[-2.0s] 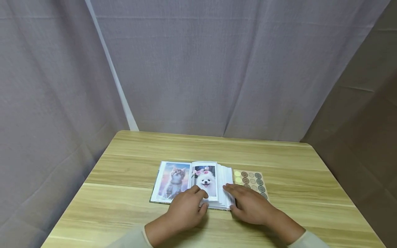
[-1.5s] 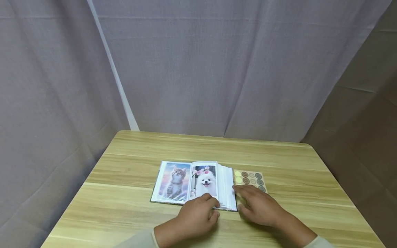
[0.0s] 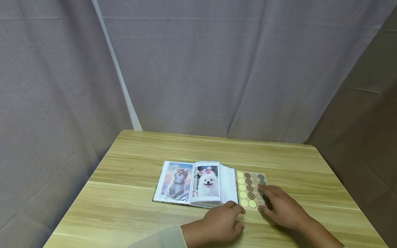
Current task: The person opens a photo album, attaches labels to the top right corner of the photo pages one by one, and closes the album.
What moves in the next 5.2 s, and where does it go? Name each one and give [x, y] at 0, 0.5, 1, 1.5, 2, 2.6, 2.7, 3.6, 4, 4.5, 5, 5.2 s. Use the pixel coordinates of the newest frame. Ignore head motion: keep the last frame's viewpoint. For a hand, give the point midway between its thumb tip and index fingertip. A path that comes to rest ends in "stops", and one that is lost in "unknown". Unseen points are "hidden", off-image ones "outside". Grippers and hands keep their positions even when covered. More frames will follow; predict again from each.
left hand: [250, 217] [253, 212] [254, 209] [253, 202] [252, 195] [254, 202] [253, 202] [256, 203] stops

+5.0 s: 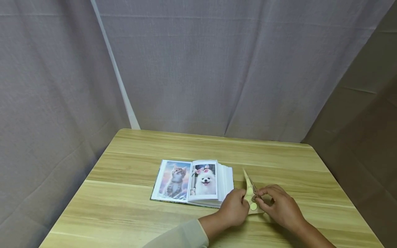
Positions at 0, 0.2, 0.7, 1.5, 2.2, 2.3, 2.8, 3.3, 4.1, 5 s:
left hand: [253, 202] [253, 202] [253, 201] [255, 201] [252, 195] [251, 193] [249, 196] [251, 198] [253, 199] [252, 204]

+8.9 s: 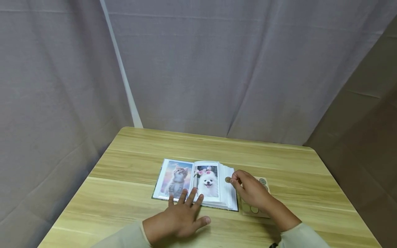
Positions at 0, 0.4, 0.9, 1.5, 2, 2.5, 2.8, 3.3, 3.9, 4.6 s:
round gold sticker: [228, 180] [223, 178] [219, 176] [213, 173] [208, 171] [206, 170] [203, 169] [199, 167] [196, 166] [193, 165]
right hand: [238, 181] [234, 178] [229, 176] [222, 173] [218, 171] [215, 170] [212, 169] [209, 168] [206, 166] [203, 165]

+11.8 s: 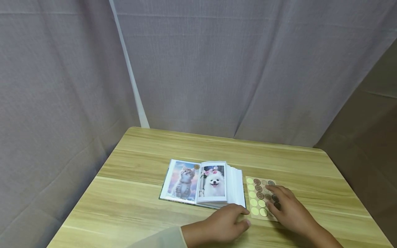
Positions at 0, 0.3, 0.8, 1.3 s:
left hand: [255, 216] [259, 214] [262, 208] [263, 206]
right hand: [271, 193] [273, 197] [273, 200] [274, 202]

